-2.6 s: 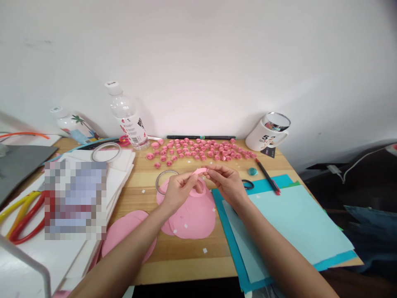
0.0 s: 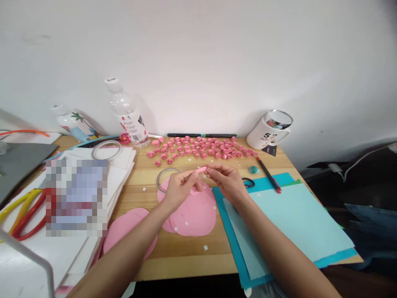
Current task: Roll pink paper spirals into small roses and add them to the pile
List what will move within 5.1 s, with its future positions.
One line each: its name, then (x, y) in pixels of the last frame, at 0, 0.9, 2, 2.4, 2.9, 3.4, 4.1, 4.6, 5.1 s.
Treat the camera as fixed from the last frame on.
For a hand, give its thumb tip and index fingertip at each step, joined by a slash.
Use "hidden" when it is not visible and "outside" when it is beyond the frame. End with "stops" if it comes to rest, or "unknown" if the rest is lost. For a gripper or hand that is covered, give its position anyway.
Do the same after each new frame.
left hand: (217, 171)/(217, 188) (217, 172)/(220, 184) (217, 171)/(222, 178) (216, 170)/(222, 173) (217, 172)/(218, 185) (216, 172)/(217, 187) (216, 171)/(217, 185) (217, 173)/(219, 185) (216, 172)/(219, 182)

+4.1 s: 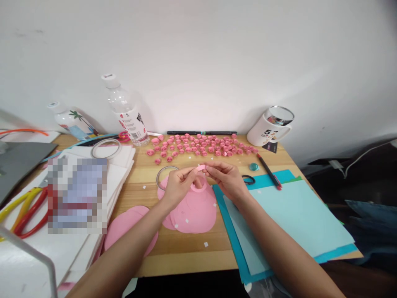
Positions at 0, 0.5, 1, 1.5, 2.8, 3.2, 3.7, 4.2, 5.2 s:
left hand: (215, 169)/(217, 183) (216, 171)/(219, 182) (216, 169)/(219, 180) (218, 170)/(222, 169) (219, 171)/(222, 168) (217, 171)/(221, 170) (218, 170)/(222, 169) (217, 170)/(221, 168) (217, 169)/(221, 172)

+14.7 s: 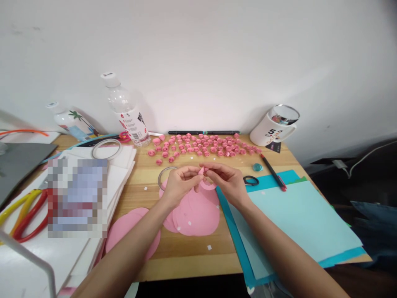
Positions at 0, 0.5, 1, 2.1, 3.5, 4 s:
left hand: (224, 174)/(221, 173) (225, 177)/(222, 174) (223, 177)/(222, 175) (215, 168)/(212, 169) (218, 170)/(216, 171) (217, 169)/(216, 172)
right hand: (224, 171)/(220, 165) (223, 174)/(226, 171) (223, 174)/(227, 172) (220, 175)/(223, 163) (222, 179)/(218, 179) (221, 182)/(213, 180)

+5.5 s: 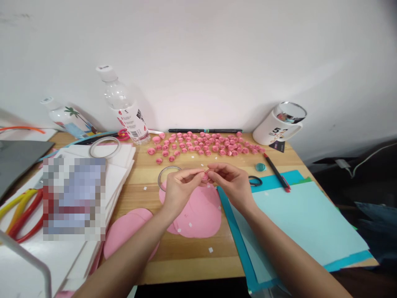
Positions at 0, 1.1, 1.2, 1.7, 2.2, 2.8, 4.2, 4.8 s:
right hand: (225, 172)/(225, 168) (227, 174)/(224, 169) (227, 176)/(221, 172) (227, 176)/(222, 175) (226, 176)/(227, 175) stops

